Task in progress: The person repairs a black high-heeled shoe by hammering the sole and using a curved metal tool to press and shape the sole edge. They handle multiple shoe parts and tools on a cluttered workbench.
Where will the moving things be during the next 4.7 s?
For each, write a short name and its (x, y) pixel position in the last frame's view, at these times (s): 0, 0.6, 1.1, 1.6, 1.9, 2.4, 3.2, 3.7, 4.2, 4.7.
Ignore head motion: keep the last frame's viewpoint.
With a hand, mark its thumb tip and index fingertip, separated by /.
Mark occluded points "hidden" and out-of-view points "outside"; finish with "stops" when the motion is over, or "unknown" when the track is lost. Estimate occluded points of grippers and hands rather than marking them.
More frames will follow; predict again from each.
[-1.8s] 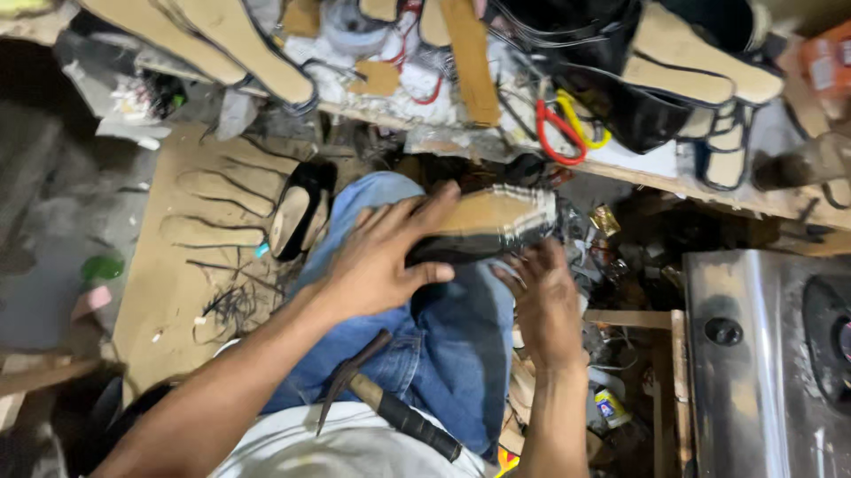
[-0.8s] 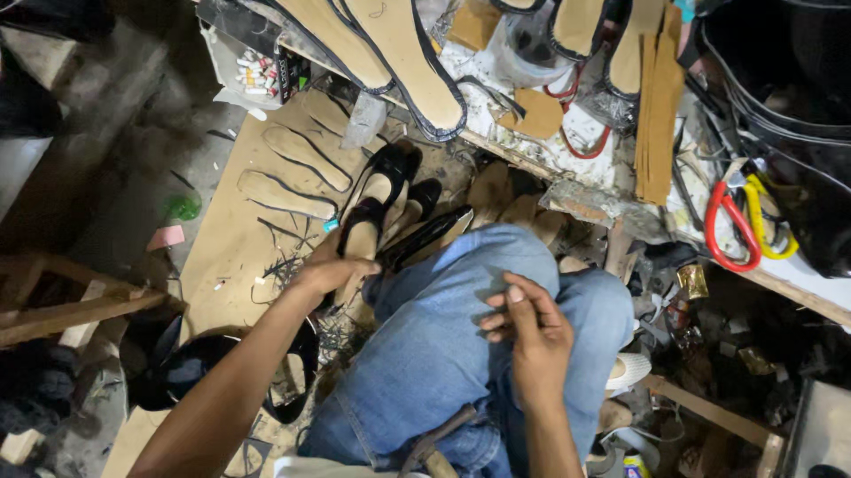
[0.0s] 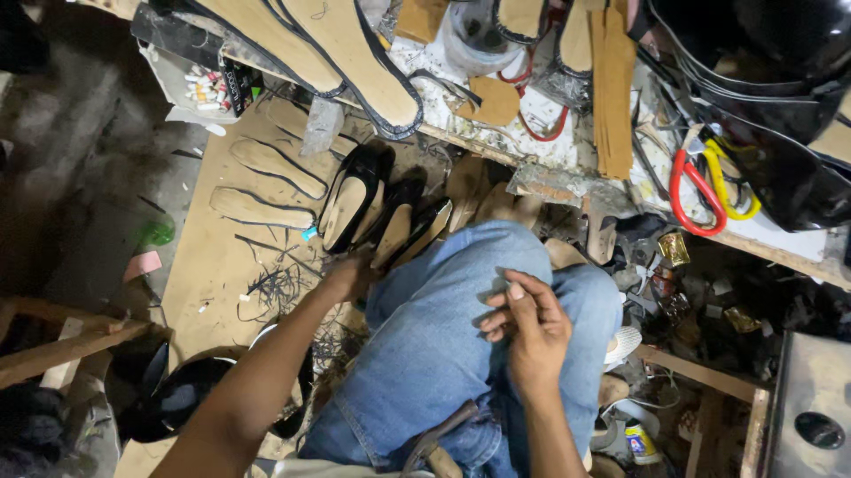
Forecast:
glossy black shoe with tan lining: (394, 231) (400, 219) (356, 225) (424, 225) (424, 234) (360, 200) (342, 198) (361, 208) (361, 208) (370, 205)
left hand: (388, 275)/(377, 244) (398, 269)/(370, 217) (340, 234)/(333, 232) (408, 263)/(408, 228) (396, 261)/(391, 238) (358, 238)/(343, 227) (350, 229)/(327, 208) (415, 262)/(402, 233) (405, 239)/(400, 232) (340, 211)/(340, 208)
right hand: (518, 290)/(509, 276) (505, 289)/(495, 276) (506, 283)/(495, 272) (509, 278)/(500, 269) (510, 284)/(500, 273) (476, 271)/(464, 259) (511, 292)/(501, 282) (509, 294)/(500, 283) (509, 294)/(499, 283) (515, 297)/(505, 287)

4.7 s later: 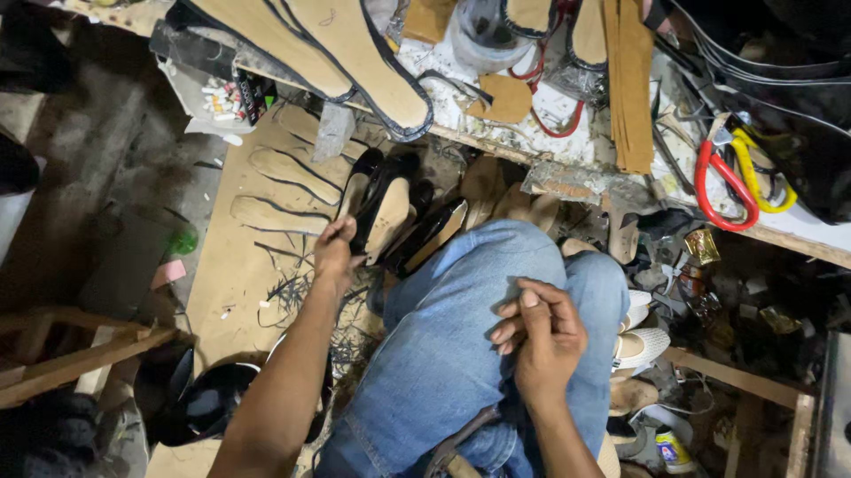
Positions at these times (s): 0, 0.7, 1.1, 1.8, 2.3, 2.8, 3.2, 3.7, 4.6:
second black shoe with tan lining: (415, 207) (427, 234) (431, 237) (425, 228) hidden hidden hidden hidden hidden
worn tan shoe last: hidden hidden hidden hidden (609, 430) (609, 430) (627, 435) (631, 451) (613, 434)
left hand: (353, 214)/(354, 212) (396, 265)/(399, 263) (433, 266)/(408, 224) (429, 278)/(429, 275) (560, 260)/(562, 229) (581, 274)/(582, 256) (603, 281)/(601, 265) (580, 276)/(581, 258) (562, 257)/(565, 239)
right hand: (534, 296)/(523, 286) (534, 305)/(520, 291) (637, 351)/(630, 335) (613, 324)/(605, 316) (639, 394)/(632, 387) (608, 461)/outside (629, 437)/(635, 441) (655, 461)/(648, 456) (657, 374)/(654, 366)

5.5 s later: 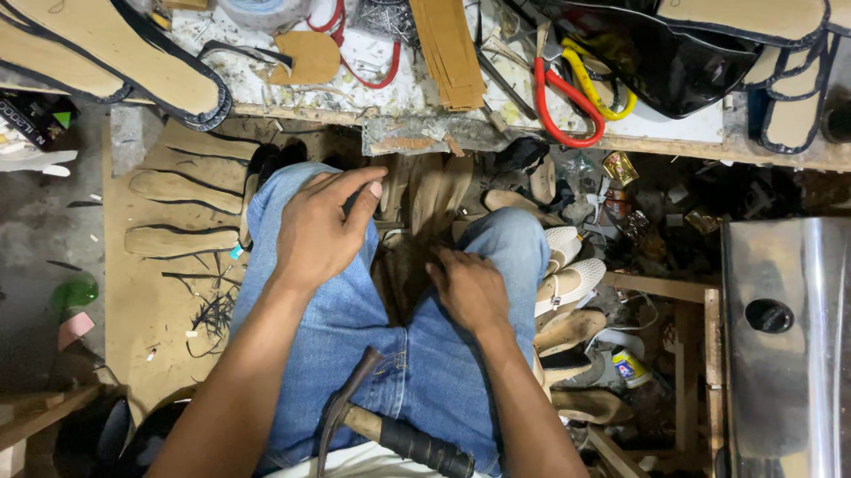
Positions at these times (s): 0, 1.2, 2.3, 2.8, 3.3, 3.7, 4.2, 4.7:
tan shoe last marked 8: (452, 189) (447, 185) hidden (435, 208) (466, 299) (403, 260) (410, 345) (430, 349)
left hand: (378, 188)/(379, 171) (366, 203)/(368, 185) (362, 152)/(364, 134) (386, 180)/(389, 165) (414, 224)/(433, 199) (274, 212)/(318, 170) (279, 242)/(285, 190) (430, 276)/(443, 254)
right hand: (431, 266)/(439, 252) (422, 222)/(429, 214) (415, 169)/(436, 167) (440, 206)/(466, 193) (503, 381)/(512, 310) (507, 418)/(478, 305) (458, 418)/(450, 347) outside

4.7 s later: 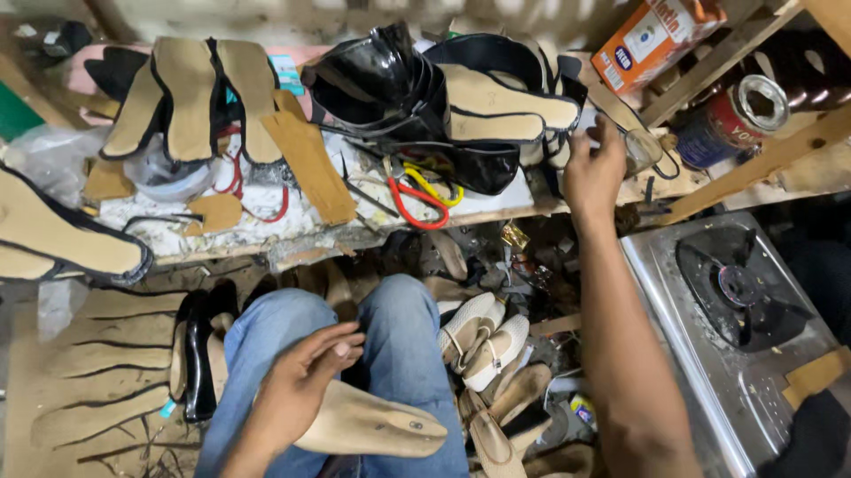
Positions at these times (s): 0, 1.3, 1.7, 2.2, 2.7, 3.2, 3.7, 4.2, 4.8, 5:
tan shoe last marked 8: (366, 422) (343, 387) (355, 392) stops
stack of tan insoles with black edging: (60, 232) (27, 199) outside (116, 329) (178, 305) (213, 276) (269, 221) (252, 227) (333, 145) (315, 130)
bunch of tan and black insoles: (189, 100) (189, 100) (189, 100) (189, 100) (189, 100) (189, 100) (189, 100) (189, 100) (181, 84) (170, 55)
left hand: (343, 348)/(354, 328) (116, 273)/(76, 213) outside (91, 375)/(119, 331) (134, 353)/(138, 307) (169, 324)/(219, 294) (142, 181)/(220, 173) (132, 188)/(214, 174) (175, 111)/(156, 79) (89, 57)/(84, 32)
right hand: (570, 132)/(595, 104) (376, 367)/(365, 341) (255, 352)/(244, 308) (119, 370)/(114, 312) (186, 394)/(196, 309) (217, 380)/(220, 283) (289, 322)/(313, 238) (279, 329)/(296, 246) (381, 182)/(374, 122) (385, 178)/(376, 132)

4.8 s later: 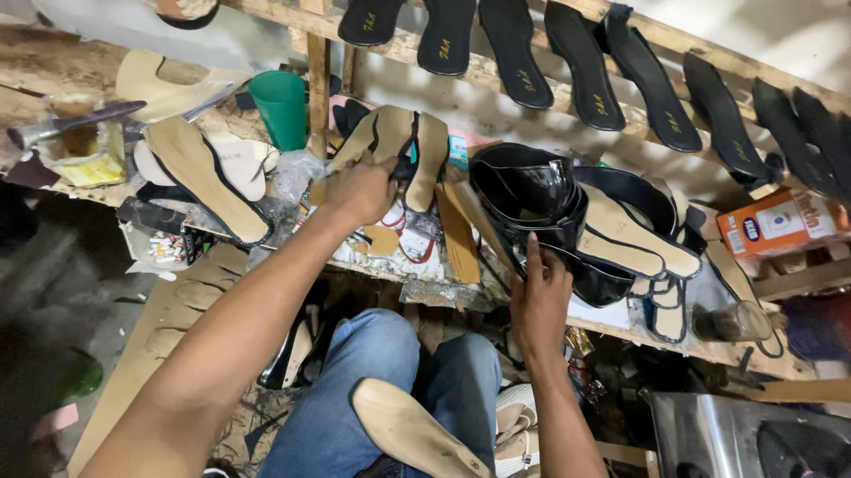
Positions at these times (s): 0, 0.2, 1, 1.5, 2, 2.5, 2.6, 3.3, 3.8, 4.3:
stack of tan insoles with black edging: (489, 236) (484, 225) (599, 211) (588, 205) stops
bunch of tan and black insoles: (390, 149) (396, 132) (394, 164) (392, 158) (391, 168) (397, 164) (400, 161) (344, 160) (361, 227) (381, 266)
left hand: (399, 182)/(394, 156) (377, 144)/(377, 126) (401, 195)/(373, 153) (395, 189)/(365, 151) (373, 168)/(352, 130) (365, 195)/(363, 155) (362, 204)/(363, 158) (328, 205)/(346, 199) (357, 267)/(373, 241) (350, 313)/(371, 282)
right hand: (516, 278)/(532, 236) (524, 279)/(535, 247) (584, 260)/(611, 242) (565, 251)/(578, 238) (409, 263)/(421, 231) (431, 225)/(451, 215) (441, 225)/(449, 220) (518, 263)/(533, 227) (437, 327)/(441, 289) (443, 318)/(441, 302)

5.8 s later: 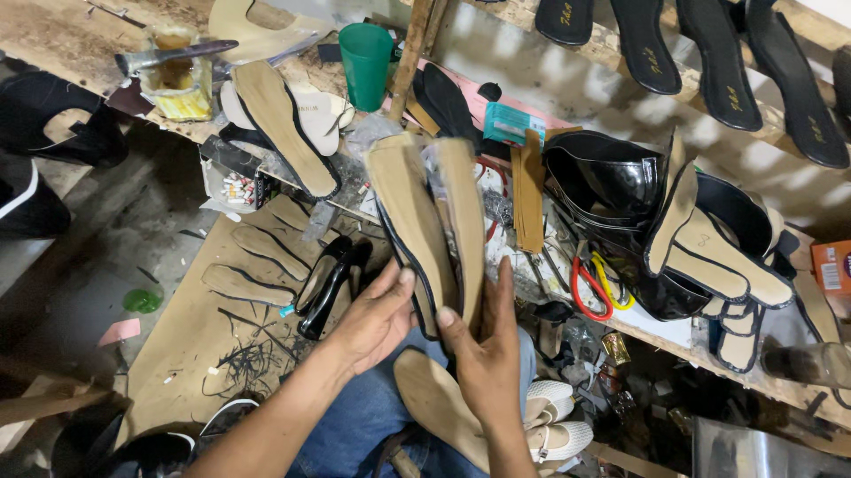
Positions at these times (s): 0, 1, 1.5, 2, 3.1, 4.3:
tan shoe last marked 8: (439, 405) (442, 408) (489, 359) (505, 200) (488, 221) (488, 221)
bunch of tan and black insoles: (425, 232) (274, 106) (280, 108) (255, 108) (461, 344) (449, 394)
left hand: (406, 274)/(426, 246) (319, 142)/(266, 94) (319, 180)/(293, 122) (268, 163)/(244, 116) (414, 289)/(431, 257) (443, 384)/(459, 383)
right hand: (442, 314)/(498, 261) (456, 407)/(462, 362) (491, 373)/(506, 336) (505, 207)/(529, 176) (532, 366)/(487, 320) outside

